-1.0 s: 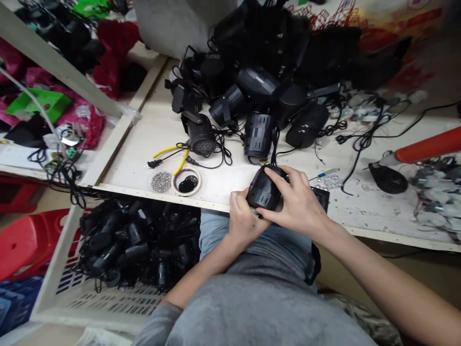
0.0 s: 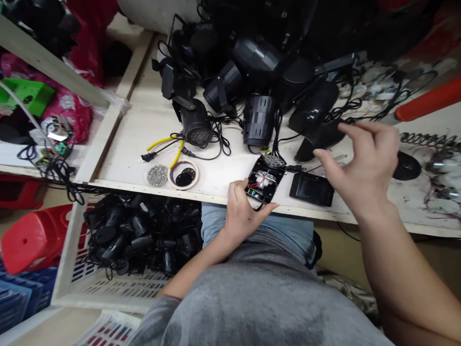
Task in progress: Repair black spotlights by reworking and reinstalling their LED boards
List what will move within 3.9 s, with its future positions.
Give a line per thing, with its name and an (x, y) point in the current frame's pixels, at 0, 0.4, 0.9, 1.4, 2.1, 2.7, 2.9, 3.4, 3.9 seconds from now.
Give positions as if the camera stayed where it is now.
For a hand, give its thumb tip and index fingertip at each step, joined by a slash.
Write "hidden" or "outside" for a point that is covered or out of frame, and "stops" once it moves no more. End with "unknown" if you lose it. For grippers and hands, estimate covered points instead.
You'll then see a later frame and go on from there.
black spotlight housing cover half: (319, 140) (327, 147) stops
black spotlight housing base half: (264, 180) (263, 180) (262, 179) (264, 178) (256, 176) (248, 174) stops
white LED board with wires: (265, 179) (265, 179) (264, 178) (266, 178) (276, 178) (314, 183) (318, 186) (315, 188) (312, 190)
round black lens disc: (272, 161) (272, 162) (272, 162) (272, 162) (282, 171) (324, 181) (328, 185) (327, 186) (323, 192)
black power cord: hidden hidden hidden hidden hidden (244, 212) (229, 217) (225, 212) (215, 202)
small yellow driver circuit board: (254, 194) (254, 193) (252, 193) (255, 194) (247, 189) (273, 191) (284, 202) stops
left hand: (276, 202)/(250, 179) (274, 202)/(250, 181) (273, 202)/(247, 181) (273, 202)/(252, 188) (260, 193)/(241, 179) (248, 205)/(241, 196) (235, 215)/(231, 213) (260, 211)/(261, 210) (231, 230)/(243, 216)
right hand: (310, 154)/(334, 130) (275, 183)/(274, 186) (275, 182)/(275, 186) (275, 182)/(275, 187) (286, 190)/(282, 192) (322, 199)/(320, 201) (330, 201)/(325, 204) (332, 203)/(324, 205) (335, 208)/(324, 209)

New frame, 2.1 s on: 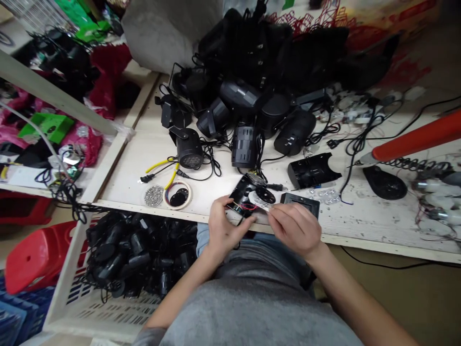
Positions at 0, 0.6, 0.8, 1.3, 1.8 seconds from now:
white LED board with wires: (260, 201) (298, 205) (303, 207) (301, 209) (298, 212)
round black lens disc: (265, 194) (307, 203) (313, 207) (312, 208) (308, 213)
black power cord: hidden (233, 233) (222, 236) (214, 233) (197, 227)
small yellow driver circuit board: (237, 210) (258, 213) (269, 224) stops
left hand: (249, 213)/(230, 199) (239, 225)/(230, 217) (228, 235)/(224, 233) (255, 229)/(257, 228) (210, 254)/(224, 241)
right hand: (270, 212)/(265, 215) (307, 220)/(304, 223) (316, 222)/(311, 226) (318, 225)/(311, 227) (320, 230)/(310, 231)

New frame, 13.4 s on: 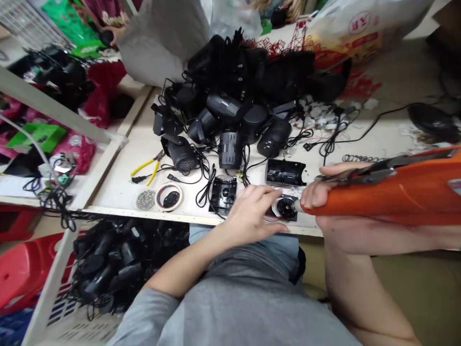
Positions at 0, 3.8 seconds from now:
left hand: (281, 223)/(279, 191) (249, 208)/(246, 195)

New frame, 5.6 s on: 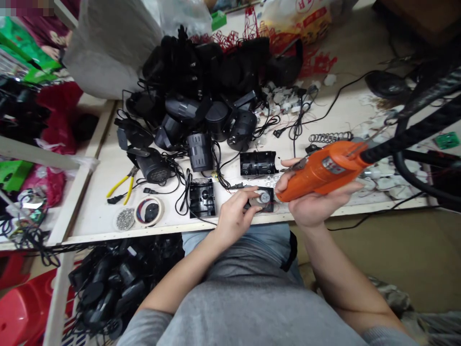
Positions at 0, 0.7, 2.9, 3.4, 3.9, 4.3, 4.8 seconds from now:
orange electric screwdriver: (323, 170) (368, 176) (277, 172) (320, 167) (336, 87) stops
small round silver motor: (264, 197) (261, 196) (255, 197) (256, 198) (258, 199) (263, 202) (277, 221)
left hand: (259, 206)/(259, 197) (264, 207)/(262, 186) (252, 201)/(249, 204) (248, 197)/(248, 198) (254, 210)/(255, 208) (253, 209)/(254, 209) (252, 207)/(253, 206)
right hand: (379, 194)/(285, 167) (439, 198)/(317, 159) (312, 193)/(243, 174) (369, 186)/(270, 150) (300, 173)/(298, 151) (263, 206)/(255, 199) (273, 220)/(272, 216)

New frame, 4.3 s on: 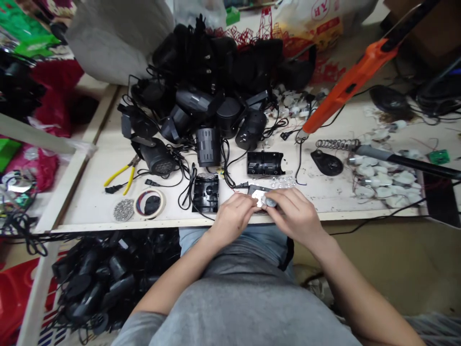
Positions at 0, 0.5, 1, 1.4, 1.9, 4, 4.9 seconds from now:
orange electric screwdriver: (347, 86) (347, 86) (347, 86) (347, 86) (347, 86) (373, 173) hidden
small round silver motor: (269, 201) (281, 221) stops
small white motor with wires: hidden hidden (272, 137) (277, 144) (263, 194) (263, 192) (267, 193)
left hand: (258, 207)/(259, 207) (258, 205)/(258, 204) (257, 206)/(258, 210) (257, 206)/(257, 211) (258, 207)/(258, 207) (268, 203)/(267, 205) (266, 196)/(262, 201)
right hand: (269, 205)/(262, 197) (277, 219)/(276, 216) (269, 139)/(267, 137) (276, 144)/(274, 134) (267, 195)/(259, 190) (334, 194)/(308, 152) unknown

